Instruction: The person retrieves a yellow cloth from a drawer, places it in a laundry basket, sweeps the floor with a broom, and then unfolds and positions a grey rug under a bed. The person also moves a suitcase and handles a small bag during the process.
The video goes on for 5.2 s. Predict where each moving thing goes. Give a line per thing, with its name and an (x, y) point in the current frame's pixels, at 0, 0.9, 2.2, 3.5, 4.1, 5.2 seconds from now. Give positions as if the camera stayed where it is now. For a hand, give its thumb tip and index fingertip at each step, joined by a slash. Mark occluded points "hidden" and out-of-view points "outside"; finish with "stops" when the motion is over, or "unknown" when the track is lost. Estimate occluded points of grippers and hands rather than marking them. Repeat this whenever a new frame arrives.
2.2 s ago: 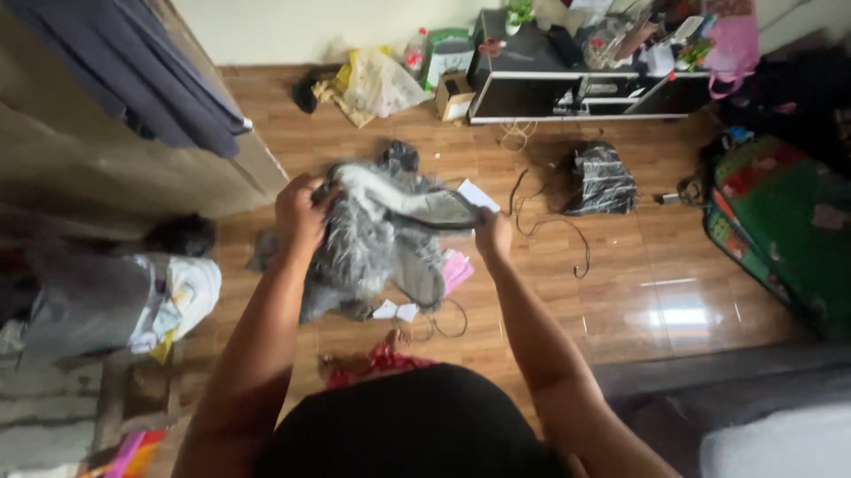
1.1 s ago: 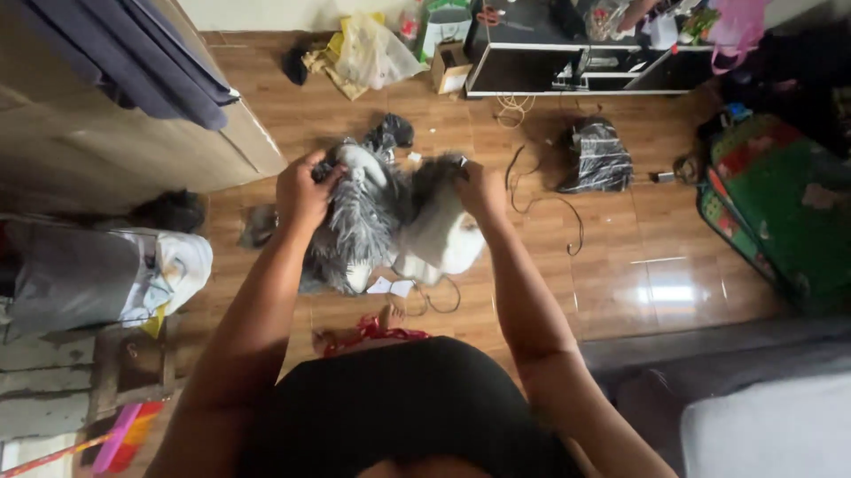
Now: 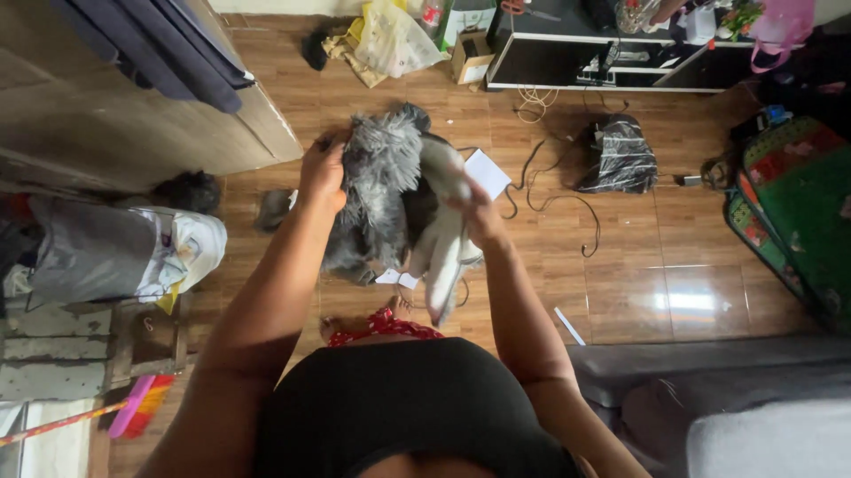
grey shaggy rug: (396, 199) (415, 234) (400, 170) (414, 178) (381, 194) (378, 223)
left hand: (345, 127)/(350, 127) (344, 158)/(340, 145) (382, 216)/(367, 181) (372, 231)/(358, 176) (340, 203)/(323, 171) (327, 211)/(321, 194)
right hand: (452, 199)/(452, 172) (435, 208)/(437, 199) (418, 139)/(423, 123) (439, 132)/(443, 106) (397, 182)/(401, 161) (400, 167)/(401, 150)

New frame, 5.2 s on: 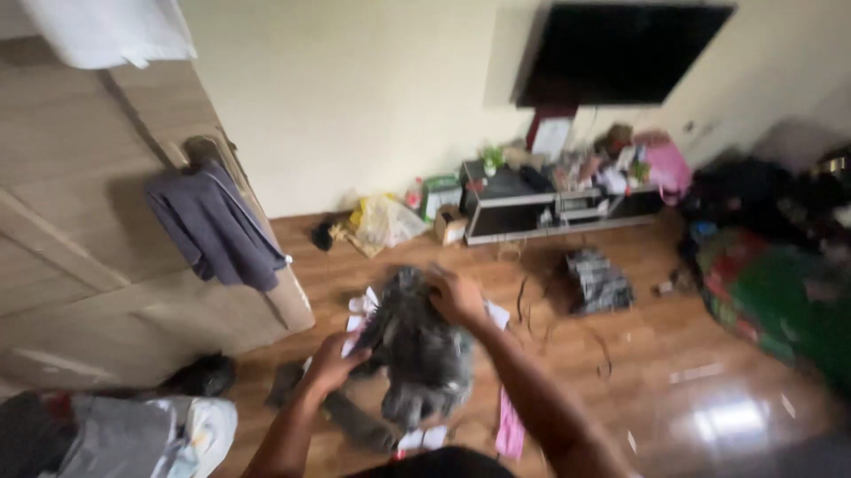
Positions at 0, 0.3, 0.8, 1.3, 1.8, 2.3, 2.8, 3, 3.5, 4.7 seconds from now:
grey shaggy rug: (420, 345) (417, 315) (417, 325) (403, 317) (423, 328) (397, 312) (415, 359) (403, 336) (406, 361) (427, 349)
left hand: (371, 346)/(362, 334) (361, 343)/(358, 328) (354, 351)/(347, 337) (349, 361)/(340, 347) (353, 356)/(344, 343) (361, 359)/(355, 349) (357, 366)/(348, 353) (361, 367)/(356, 350) (351, 364)/(341, 348) (429, 339)/(428, 319)
right hand: (431, 295)/(429, 281) (435, 290)/(437, 274) (435, 289)/(435, 271) (422, 314)/(423, 298) (418, 311)/(418, 299) (407, 296)/(405, 282) (411, 314)/(401, 300) (429, 289)/(422, 275) (420, 265)/(418, 252) (444, 436)/(493, 390)

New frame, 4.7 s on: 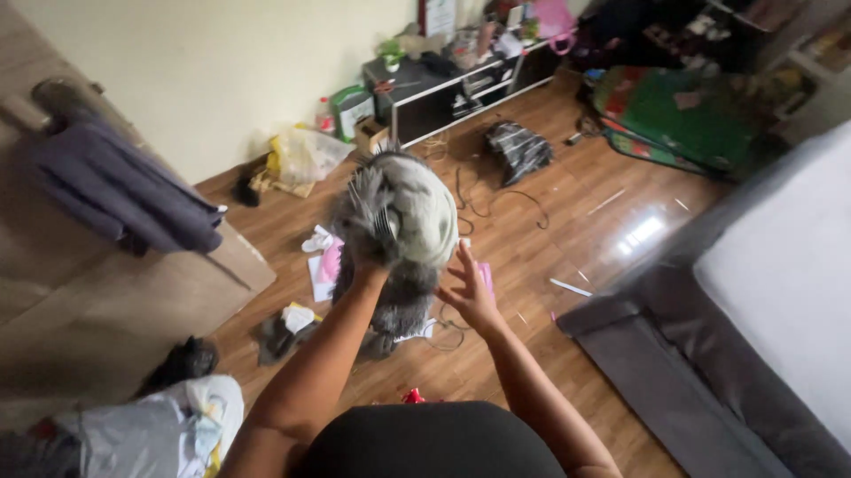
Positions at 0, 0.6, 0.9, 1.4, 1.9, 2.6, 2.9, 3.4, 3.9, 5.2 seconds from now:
grey shaggy rug: (396, 239) (579, 374) outside outside outside outside outside outside outside outside
left hand: (395, 229)/(388, 214) (555, 368)/(561, 357) outside outside outside outside outside outside outside outside
right hand: (435, 291)/(463, 241) (572, 436)/(579, 394) outside outside outside outside outside outside outside outside

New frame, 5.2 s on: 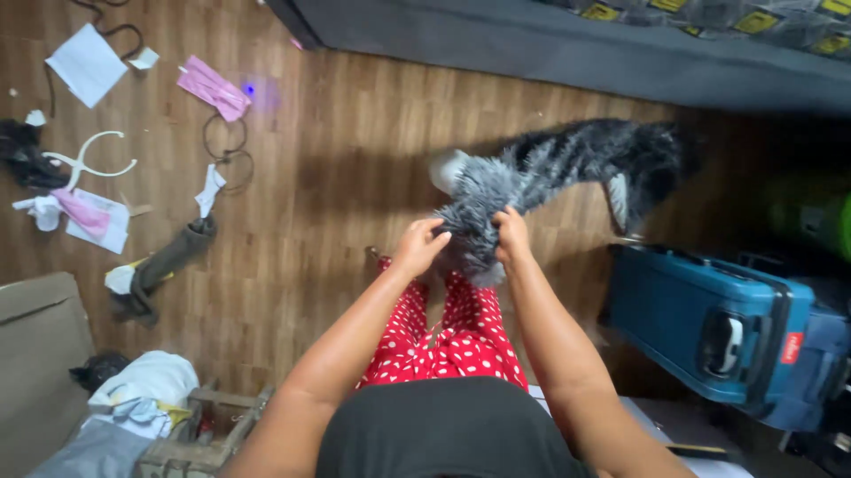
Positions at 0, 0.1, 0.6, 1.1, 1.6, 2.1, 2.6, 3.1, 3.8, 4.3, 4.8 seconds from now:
grey shaggy rug: (545, 173) (534, 173) (508, 171) (503, 169) (498, 136) (454, 142) (484, 152) stops
teal hard suitcase with red fragile sticker: (711, 325) (711, 325) (711, 325) (711, 325) (711, 325) (711, 325) (711, 325) (711, 325) (711, 325) (727, 335) (709, 328)
left hand: (451, 239)/(442, 222) (430, 234)/(419, 216) (433, 219)/(436, 212) (427, 247)/(444, 223) (383, 221)/(378, 211) (326, 187)/(311, 175) (340, 212)/(339, 196) (446, 226)/(446, 209) (626, 295)/(621, 280) (724, 304)/(733, 280) (711, 306)/(721, 272)
right hand: (495, 217)/(494, 208) (488, 221)/(487, 210) (449, 240)/(444, 224) (457, 182)/(471, 177) (464, 139)/(473, 124) (301, 101)/(303, 74) (408, 202)/(415, 196) (492, 253)/(495, 246) (681, 339)/(681, 334) (747, 356)/(768, 360) (727, 348)/(764, 344)

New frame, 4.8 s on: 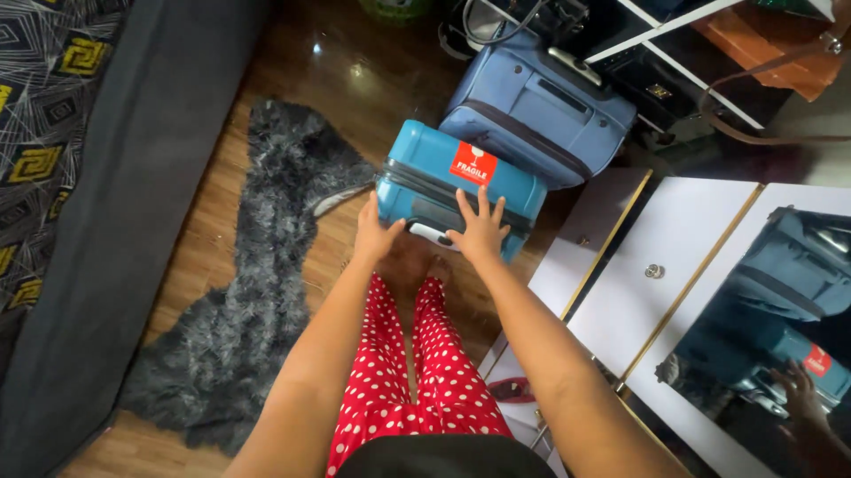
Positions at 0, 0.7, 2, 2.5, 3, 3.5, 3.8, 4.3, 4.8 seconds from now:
teal hard suitcase with red fragile sticker: (459, 189) (520, 238) (547, 259) (578, 236) (630, 176) (599, 164) stops
left hand: (403, 223)/(372, 192) (475, 285)/(452, 262) (499, 295)/(473, 261) (535, 289)/(507, 255) (585, 229)/(554, 195) (438, 223)/(419, 216) (356, 217)/(349, 215) (328, 215)/(327, 216) (336, 195)/(324, 197)
right hand: (447, 237)/(458, 192) (541, 280)/(535, 245) (545, 290)/(573, 257) (585, 264)/(599, 227) (606, 208)/(638, 195) (523, 199)/(545, 171) (404, 211)/(398, 187) (355, 167)/(351, 163) (364, 124)/(358, 120)

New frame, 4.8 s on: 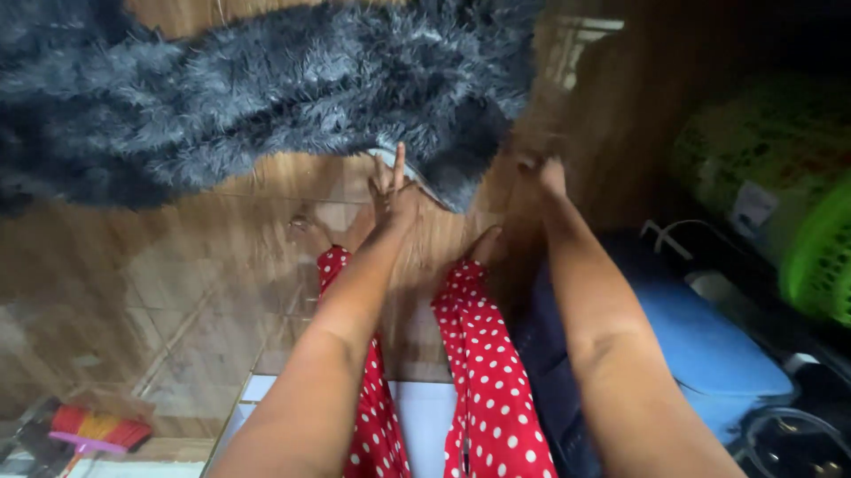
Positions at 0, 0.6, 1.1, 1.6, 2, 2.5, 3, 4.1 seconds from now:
grey shaggy rug: (266, 100) (301, 122) (287, 125) (305, 125) (351, 104) (365, 115) (368, 127) (349, 135)
left hand: (413, 184)/(400, 160) (415, 240)/(417, 233) (400, 91)/(395, 77) (468, 109)/(455, 80) (540, 101)/(535, 64) (441, 217)/(442, 200) (422, 192)/(425, 159) (320, 69)/(314, 66)
right hand: (522, 163)/(523, 149) (470, 183)/(468, 179) (461, 98)/(465, 86) (493, 144)/(490, 134) (582, 93)/(603, 83) (475, 182)/(492, 163) (530, 198)/(555, 188) (459, 73)/(453, 48)

